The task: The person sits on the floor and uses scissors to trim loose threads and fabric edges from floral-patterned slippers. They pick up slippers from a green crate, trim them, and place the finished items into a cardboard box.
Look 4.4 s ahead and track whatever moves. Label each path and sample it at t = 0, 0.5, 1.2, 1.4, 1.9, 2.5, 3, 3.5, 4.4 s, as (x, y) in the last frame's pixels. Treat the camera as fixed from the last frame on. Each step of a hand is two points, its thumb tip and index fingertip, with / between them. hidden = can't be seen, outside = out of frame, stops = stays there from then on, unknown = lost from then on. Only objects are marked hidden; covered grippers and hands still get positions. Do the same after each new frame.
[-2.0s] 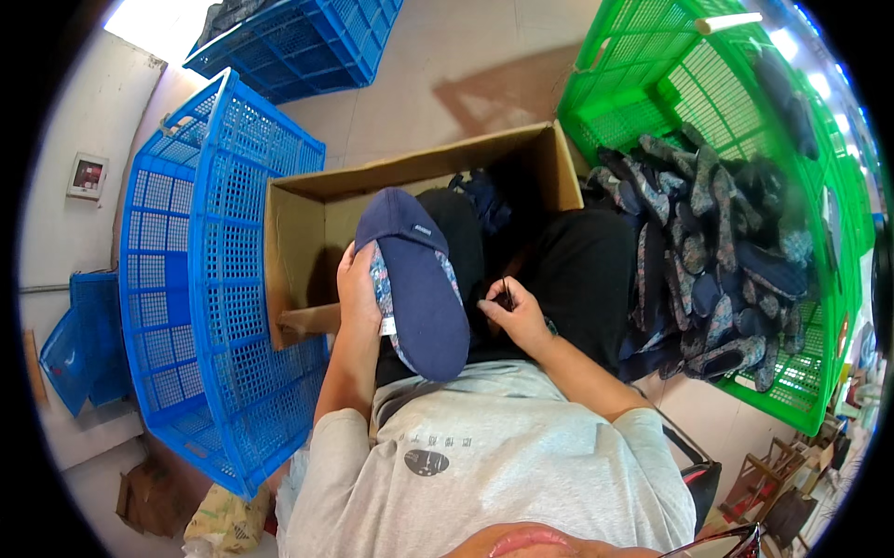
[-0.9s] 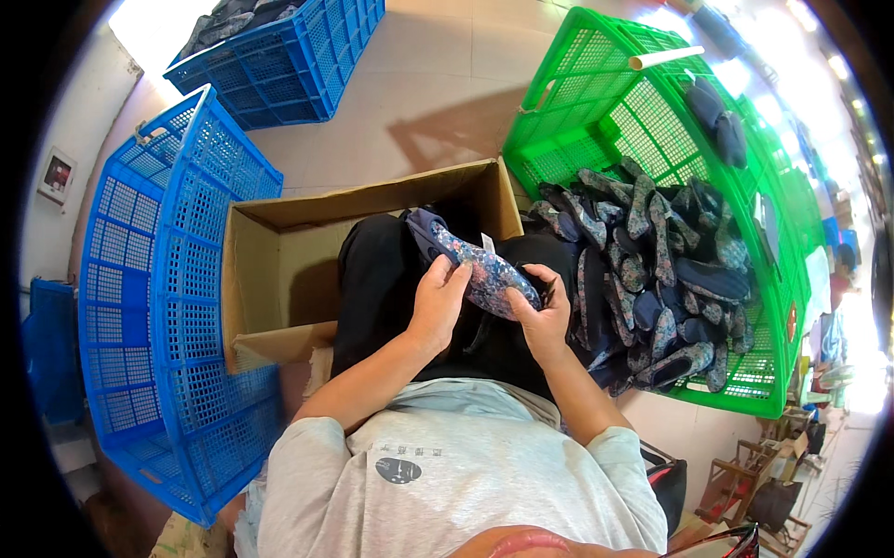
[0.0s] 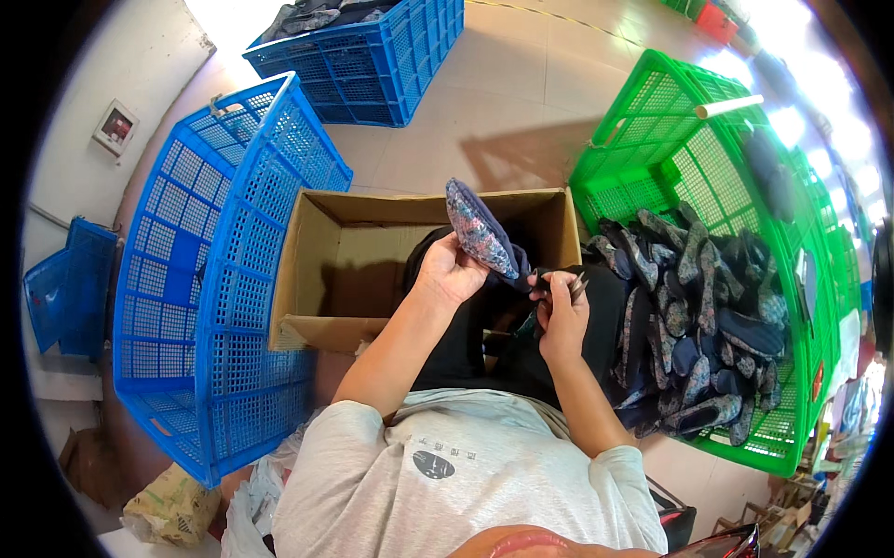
navy slipper with floral lining: (485, 237) (488, 239) (494, 247) (460, 279) (460, 284) (460, 284) (477, 295) (471, 307) (479, 304)
small black thread scissors: (576, 286) (571, 296) (586, 296) (542, 308) (534, 322) (532, 322) (530, 327) (527, 314) (514, 304)
left hand: (462, 229)/(471, 218) (460, 231)/(472, 218) (480, 254)/(489, 238) (453, 290)/(449, 299) (474, 305)/(473, 296) (464, 307)/(465, 301) (485, 285)/(484, 283) (506, 280)/(499, 287) (512, 274)/(507, 277)
right hand: (559, 273)/(551, 277) (551, 283)/(545, 288) (552, 294)/(570, 265) (510, 311)/(516, 299) (504, 323)/(511, 309) (503, 323)/(509, 308) (502, 327)/(508, 310) (524, 328)/(519, 302) (508, 317)/(506, 305)

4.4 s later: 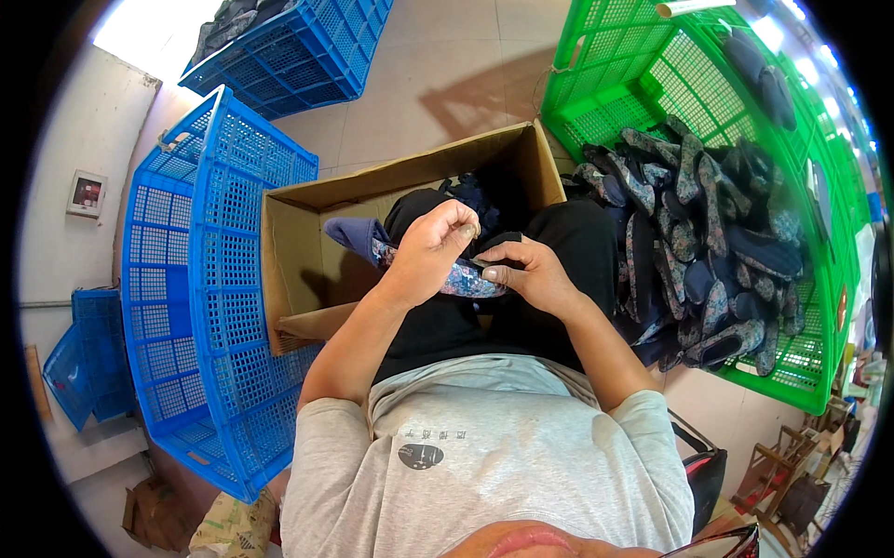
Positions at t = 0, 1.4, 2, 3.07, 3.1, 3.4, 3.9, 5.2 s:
navy slipper with floral lining: (444, 271) (442, 246) (519, 213) (447, 261) (445, 262) (433, 261) (448, 261) (436, 265)
small black thread scissors: (489, 259) (518, 278) hidden (454, 264) (451, 263) (434, 244) (461, 228) (475, 241)
left hand: (474, 229)/(470, 234) (414, 190)/(422, 177) (521, 228)/(521, 218) (420, 263)/(408, 265) (420, 262)/(409, 263) (403, 265)/(390, 264) (441, 305)/(425, 282) (394, 262)/(399, 245)
right hand: (485, 276)/(480, 262) (491, 285)/(492, 268) (564, 248)/(577, 236) (430, 281)/(445, 275) (428, 278)/(443, 272) (413, 263)/(424, 260) (438, 247)/(438, 241) (457, 259)/(469, 233)

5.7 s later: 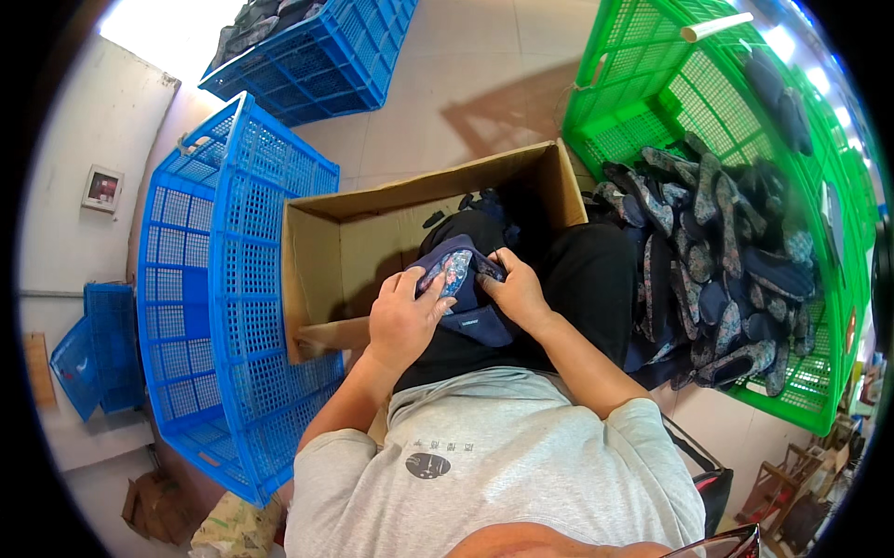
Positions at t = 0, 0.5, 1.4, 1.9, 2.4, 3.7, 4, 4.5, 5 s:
navy slipper with floral lining: (462, 289) (463, 290) (465, 307) (472, 315) (464, 311) hidden (463, 308) (467, 310) (464, 315)
small black thread scissors: (493, 268) (493, 263) (495, 272) (494, 276) (469, 265) (466, 261) (466, 261) (469, 265) (506, 281)
left hand: (447, 303)/(441, 279) (439, 284)/(435, 262) (446, 269)/(447, 257) (454, 261)/(456, 256) (441, 255)/(437, 253) unknown
right hand: (481, 279)/(489, 266) (477, 277)/(488, 266) (482, 272)/(490, 280) (485, 281)/(482, 267) (470, 275)/(480, 259) (467, 264)/(477, 261) (468, 264)/(478, 263) (471, 268)/(479, 266) (475, 296)/(490, 272)

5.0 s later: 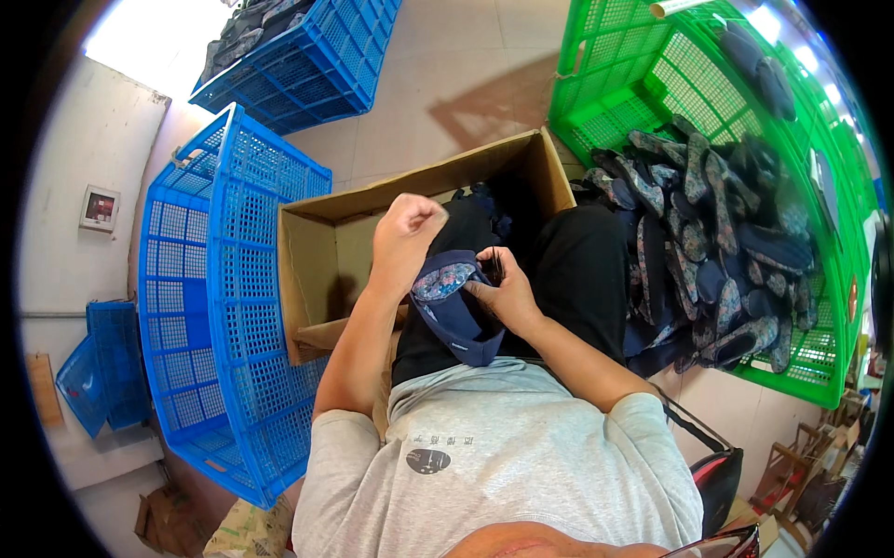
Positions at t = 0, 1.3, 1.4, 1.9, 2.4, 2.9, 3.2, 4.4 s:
navy slipper with floral lining: (455, 304) (447, 293) (448, 294) (457, 284) (447, 254) (461, 275) (444, 292) (453, 267)
small black thread scissors: (494, 268) (485, 254) (485, 254) (487, 266) (472, 248) (496, 263) (489, 273) (550, 240)
left hand: (442, 217)/(440, 218) (429, 303)/(428, 278) (431, 300)/(433, 275) (449, 261)/(453, 245) (437, 216)/(434, 214) (435, 260)/(438, 246) (382, 245)/(392, 218) (371, 244)/(378, 242)
right hand: (465, 284)/(478, 260) (460, 267)/(469, 265) (462, 266)/(470, 262) (467, 281)/(477, 272) (460, 264)/(469, 257) (474, 283)/(476, 267) (466, 304)/(467, 284) (523, 235)/(522, 238)

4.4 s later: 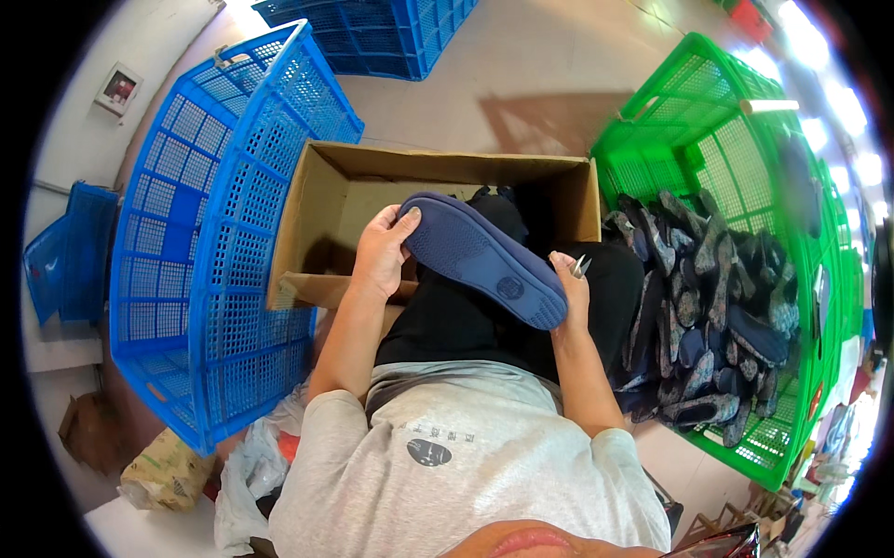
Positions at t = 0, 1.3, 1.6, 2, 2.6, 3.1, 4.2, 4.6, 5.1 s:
small black thread scissors: (578, 266) (654, 279) (648, 309) (641, 335) (632, 368) (677, 391) (523, 291) (533, 290) (525, 299)
floral inside-out slipper: (644, 321) (644, 321) (644, 321) (644, 321) (649, 317) (688, 324) (450, 336) (438, 314) (443, 314)
left hand: (413, 210)/(419, 210) (385, 211)/(378, 189) (487, 261)/(495, 245) (481, 265)/(489, 248) (489, 264)/(499, 250) (490, 267)/(500, 254) (484, 311)/(495, 296) (490, 302)/(492, 297) (492, 297)/(494, 294)
right hand: (556, 253)/(552, 255) (662, 267)/(658, 261) (664, 343)/(665, 336) (632, 364)/(638, 362) (624, 363)/(636, 363) (672, 376)/(673, 375) (504, 294)/(500, 296) (542, 287)/(527, 277) (524, 308)/(517, 298)

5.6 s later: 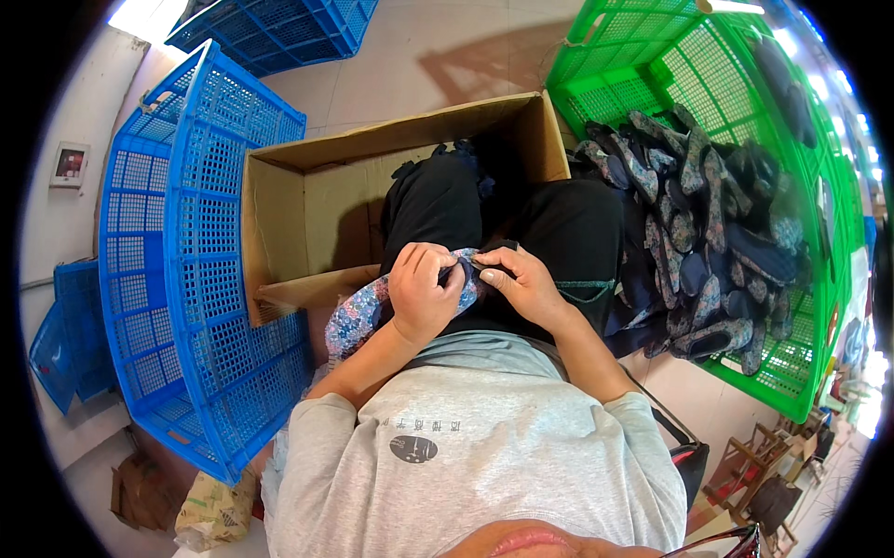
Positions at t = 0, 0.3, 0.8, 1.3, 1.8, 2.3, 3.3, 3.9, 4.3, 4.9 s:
small black thread scissors: (486, 264) (486, 263) (487, 264) (488, 261) (487, 264) (503, 281) (473, 280) (500, 230) (534, 219) (461, 263)
floral inside-out slipper: (395, 303) (395, 302) (394, 300) (393, 299) (393, 302) (413, 312) (375, 330) (395, 318) stops
left hand: (452, 265)/(448, 265) (452, 265)/(449, 263) (456, 267)/(452, 264) (464, 272)/(462, 272) (467, 278)/(465, 277) (441, 272)/(445, 266) (430, 224)/(436, 215) (454, 256)/(450, 257) (449, 243)/(445, 244) (454, 234)/(446, 238)
right hand: (484, 277)/(478, 261) (484, 276)/(478, 262) (485, 276)/(480, 262) (490, 274)/(485, 264) (489, 276)/(486, 268) (475, 301)/(481, 274) (447, 285)/(453, 284) (480, 246)/(488, 239) (506, 222)/(499, 220) (462, 263)/(460, 270)

